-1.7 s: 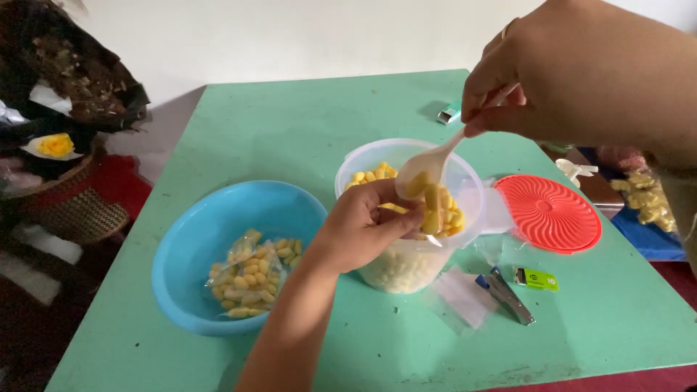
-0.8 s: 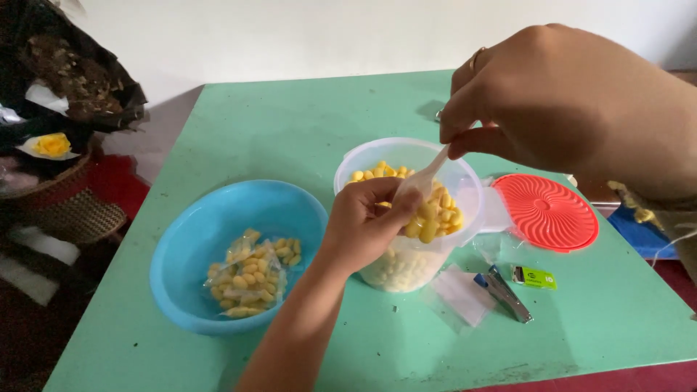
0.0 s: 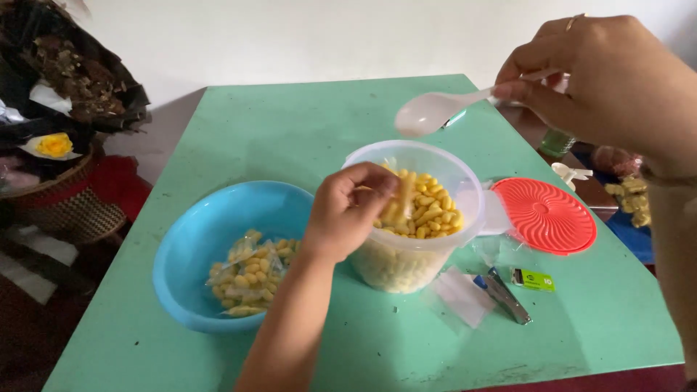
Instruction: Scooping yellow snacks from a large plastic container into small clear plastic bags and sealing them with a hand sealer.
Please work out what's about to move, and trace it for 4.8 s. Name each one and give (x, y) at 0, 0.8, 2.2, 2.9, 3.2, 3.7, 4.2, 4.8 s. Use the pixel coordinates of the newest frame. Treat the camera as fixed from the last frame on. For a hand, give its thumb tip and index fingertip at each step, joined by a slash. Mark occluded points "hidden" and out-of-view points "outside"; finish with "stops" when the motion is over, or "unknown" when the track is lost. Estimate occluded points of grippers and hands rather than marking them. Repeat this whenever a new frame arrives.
white plastic spoon: (463, 101) (424, 211) (402, 178) (408, 193) (413, 188) (455, 138) (441, 153) (414, 142)
small clear bag of yellow snacks: (400, 198) (372, 191) (368, 196) (367, 197) (366, 196) (382, 205) (399, 214) (394, 199)
left hand: (393, 184)/(396, 190) (371, 173)/(367, 170) (363, 201)/(368, 167) (358, 210)/(368, 169) (356, 211)/(362, 172) (379, 214)/(380, 182) (395, 225)/(396, 198) (400, 221)/(396, 179)
right hand: (502, 86)/(501, 93) (437, 194)/(433, 191) (422, 167)/(433, 180) (421, 184)/(426, 181) (430, 179)/(428, 172) (484, 121)/(474, 122) (461, 132)/(453, 131) (426, 119)/(437, 118)

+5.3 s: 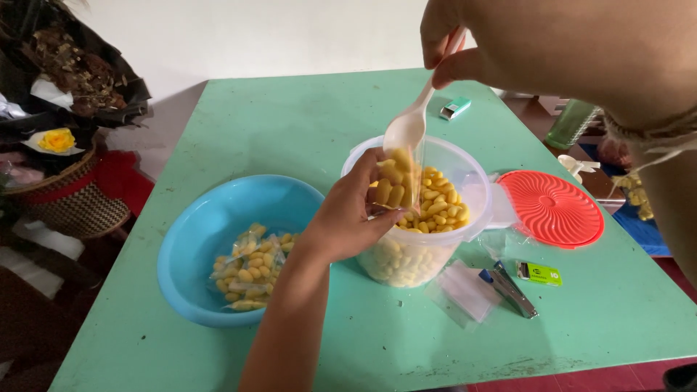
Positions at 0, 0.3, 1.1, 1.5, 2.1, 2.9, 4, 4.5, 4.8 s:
white plastic spoon: (420, 106) (422, 102) (431, 198) (442, 203) hidden hidden hidden hidden hidden
small clear bag of yellow snacks: (395, 183) (398, 184) (388, 184) (405, 191) (420, 202) (430, 213) (440, 226) (437, 231) (431, 227)
left hand: (405, 214)/(395, 151) (402, 216)/(392, 155) (397, 211)/(389, 149) (413, 215)/(411, 151) (416, 177)/(414, 179) (430, 190)/(425, 188) (420, 188)/(417, 179) (415, 192)/(419, 192) (409, 197)/(408, 190)
right hand: (434, 103)/(444, 103) (447, 98)/(443, 92) (450, 185)/(448, 182) (430, 172)/(421, 156) (427, 176)/(428, 186) (435, 186)/(438, 190) (450, 186)/(454, 178) (456, 191)/(452, 193) (442, 196)/(441, 195)

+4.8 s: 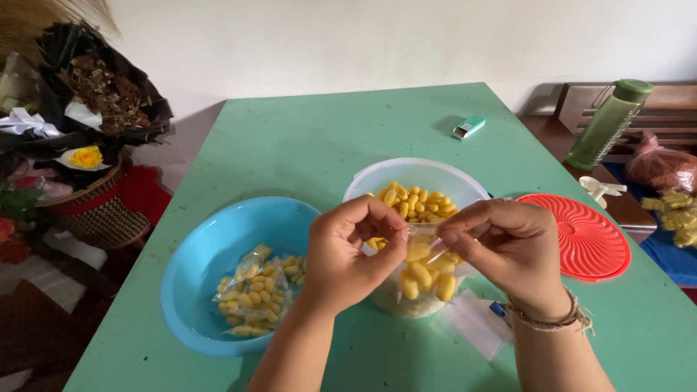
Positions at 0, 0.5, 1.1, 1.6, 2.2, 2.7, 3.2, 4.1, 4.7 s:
small clear bag of yellow snacks: (428, 268) (426, 268) (444, 266) (443, 265) (434, 274) (446, 259) (437, 258) (422, 267) (426, 281)
blue and metal stapler: (499, 309) (499, 309) (499, 309) (499, 309) (499, 309) (499, 309) (509, 314) (516, 317) (506, 282)
left hand: (404, 235)/(403, 228) (401, 241)/(403, 237) (418, 245)/(423, 246) (412, 245)/(426, 246) (415, 254)/(425, 241) (436, 236)/(427, 236) (421, 232)/(423, 233) (427, 234)/(427, 234) (449, 269)/(447, 268)
right hand: (441, 235)/(439, 234) (443, 238)/(447, 234) (466, 237)/(461, 238) (458, 239)/(450, 236) (446, 256)/(435, 238) (466, 241)/(464, 241) (458, 244)/(456, 240) (505, 324)/(518, 299) (507, 308)/(466, 257)

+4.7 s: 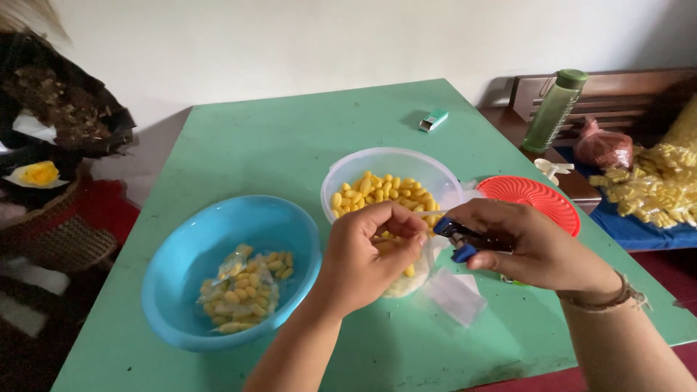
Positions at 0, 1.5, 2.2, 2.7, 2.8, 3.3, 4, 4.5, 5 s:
small clear bag of yellow snacks: (403, 250) (390, 230) (392, 218) (380, 239) (380, 247) (381, 268) (401, 298) (393, 291) (357, 271)
blue and metal stapler: (470, 240) (450, 220) (466, 223) (452, 253) (445, 260) (439, 293) (446, 304) (431, 301) (449, 329)
left hand: (422, 238)/(421, 237) (419, 243)/(413, 200) (410, 229)/(386, 177) (408, 266)/(379, 224) (404, 273)/(374, 230) (408, 295)/(368, 240) (415, 308)/(393, 249) (403, 311)/(400, 278) (357, 282)/(361, 257)
right hand: (474, 265)/(437, 227) (433, 238)/(423, 221) (417, 240)/(425, 239) (409, 251)/(418, 255) (422, 258)/(425, 273) (444, 316)/(416, 279) (433, 330)/(405, 287) (415, 313)/(408, 290) (438, 347)/(427, 317)

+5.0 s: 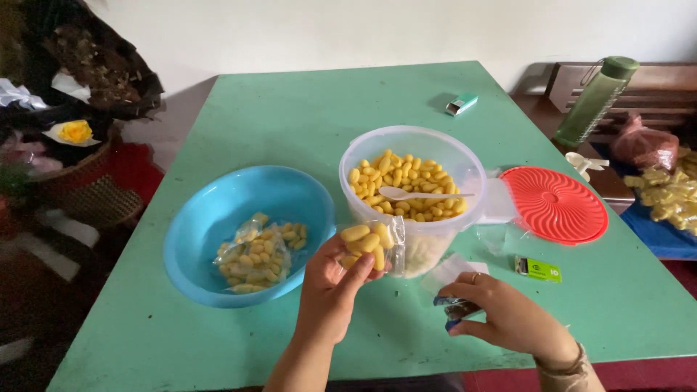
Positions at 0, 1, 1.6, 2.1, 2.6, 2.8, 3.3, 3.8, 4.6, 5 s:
small clear bag of yellow snacks: (371, 245) (255, 236) (251, 263) stops
blue and metal stapler: (460, 310) (492, 279) (510, 273) (516, 278) stops
small empty clear plastic bag: hidden hidden (453, 283) (454, 278) (450, 308) (429, 312) (416, 307) (414, 321) (413, 324) (420, 317)
left hand: (371, 255)/(377, 232) (258, 245)/(249, 236) (310, 262)/(311, 250) (400, 302)/(405, 287) (429, 314)/(412, 286) (429, 306)/(423, 283) (423, 302)/(404, 279) (424, 332)/(411, 278) (416, 335)/(424, 325) (426, 336)/(434, 315)
right hand: (445, 329)/(437, 300) (474, 285)/(486, 258) (511, 284)/(510, 262) (463, 294)/(475, 291) (467, 294)/(464, 298) (437, 307)/(436, 312) (435, 313)/(432, 288) (421, 331)/(423, 316) (431, 334)/(418, 323) (449, 313)/(429, 322)

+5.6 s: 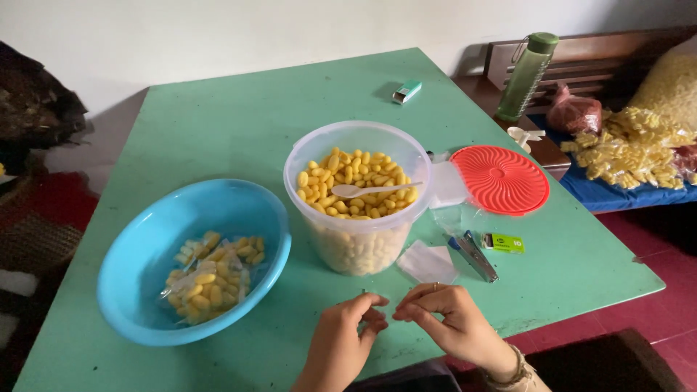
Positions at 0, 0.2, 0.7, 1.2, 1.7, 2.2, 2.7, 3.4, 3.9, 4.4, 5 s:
white plastic spoon: (369, 189) (369, 189) (368, 190) (358, 185) (377, 188) (379, 205) (387, 167) (384, 141) (380, 135) (369, 143) (348, 134)
small empty clear plastic bag: (386, 314) (384, 313) (330, 305) (324, 298) (324, 296) (325, 289) (319, 246) (337, 211) (341, 202) (334, 203) (323, 188)
left hand: (384, 325)/(387, 306) (378, 320)/(379, 305) (337, 304)/(333, 305) (327, 301)/(321, 300) (326, 304)/(325, 303) (324, 301)/(323, 300) (336, 266)/(320, 249) (345, 213)/(333, 190) (340, 209)/(337, 188) (339, 205)/(339, 183) (330, 177)/(320, 152)
right hand: (404, 306)/(393, 321) (399, 315)/(392, 318) (384, 200)/(373, 179) (374, 180)/(372, 178) (387, 179)/(375, 184) (384, 202)/(374, 206) (397, 163)/(385, 163) (397, 138)/(385, 136) (393, 129)/(382, 131) (379, 137)/(366, 139) (360, 121)/(350, 124)

